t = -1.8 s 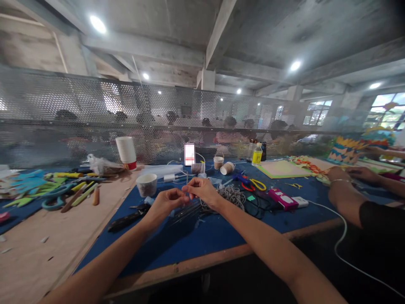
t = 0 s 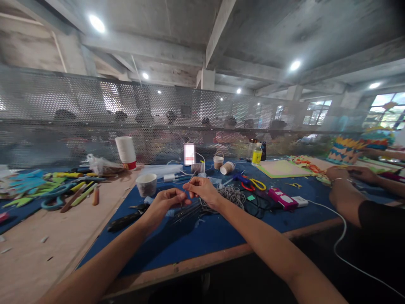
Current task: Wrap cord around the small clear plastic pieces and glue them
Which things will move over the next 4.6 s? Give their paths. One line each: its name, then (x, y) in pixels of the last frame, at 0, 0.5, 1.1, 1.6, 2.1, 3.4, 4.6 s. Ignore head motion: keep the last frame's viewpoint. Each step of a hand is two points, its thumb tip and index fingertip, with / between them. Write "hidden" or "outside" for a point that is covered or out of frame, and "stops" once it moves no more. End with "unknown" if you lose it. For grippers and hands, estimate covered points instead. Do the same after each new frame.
left hand: (187, 194)/(186, 199) (187, 194)/(187, 199) (188, 194)/(189, 199) (184, 189)/(182, 190) (183, 188)/(182, 192) stops
right hand: (185, 186)/(188, 190) (184, 187)/(188, 189) (184, 186)/(186, 190) (181, 194)/(185, 195) stops

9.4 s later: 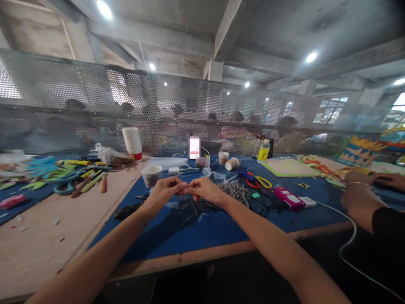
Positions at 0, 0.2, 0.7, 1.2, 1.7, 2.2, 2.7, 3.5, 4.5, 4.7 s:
thin grey cord-wrapped strand: (185, 188) (186, 187) (186, 188) (186, 190) (186, 189) (190, 180) stops
left hand: (188, 184)/(184, 190) (186, 183)/(186, 188) (187, 184)/(187, 189) (188, 186)/(188, 189) (187, 184)/(186, 188) (195, 194)/(194, 191) (193, 191)/(190, 195) stops
right hand: (184, 190)/(188, 194) (185, 189)/(189, 193) (185, 191)/(190, 194) (184, 193)/(190, 196) (183, 192)/(190, 194) (188, 179)/(191, 185) (187, 182)/(189, 185) stops

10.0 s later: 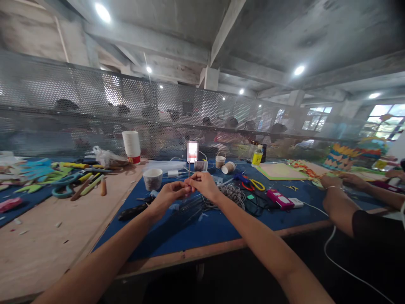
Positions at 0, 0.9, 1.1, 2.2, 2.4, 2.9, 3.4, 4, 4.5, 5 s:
thin grey cord-wrapped strand: (189, 179) (189, 179) (190, 182) (228, 134) (246, 131) (235, 146) (181, 183) (181, 186) stops
left hand: (191, 188)/(190, 191) (190, 189)/(189, 192) (190, 187)/(190, 191) (192, 191)/(192, 194) (191, 193)/(188, 197) (186, 186)/(185, 188) (183, 181)/(181, 185) (184, 184)/(181, 187) stops
right hand: (185, 181)/(188, 184) (186, 180)/(188, 184) (186, 179)/(187, 183) (228, 115)/(228, 125) (248, 112)/(247, 121) (235, 139)/(236, 147) (180, 190)/(185, 193) stops

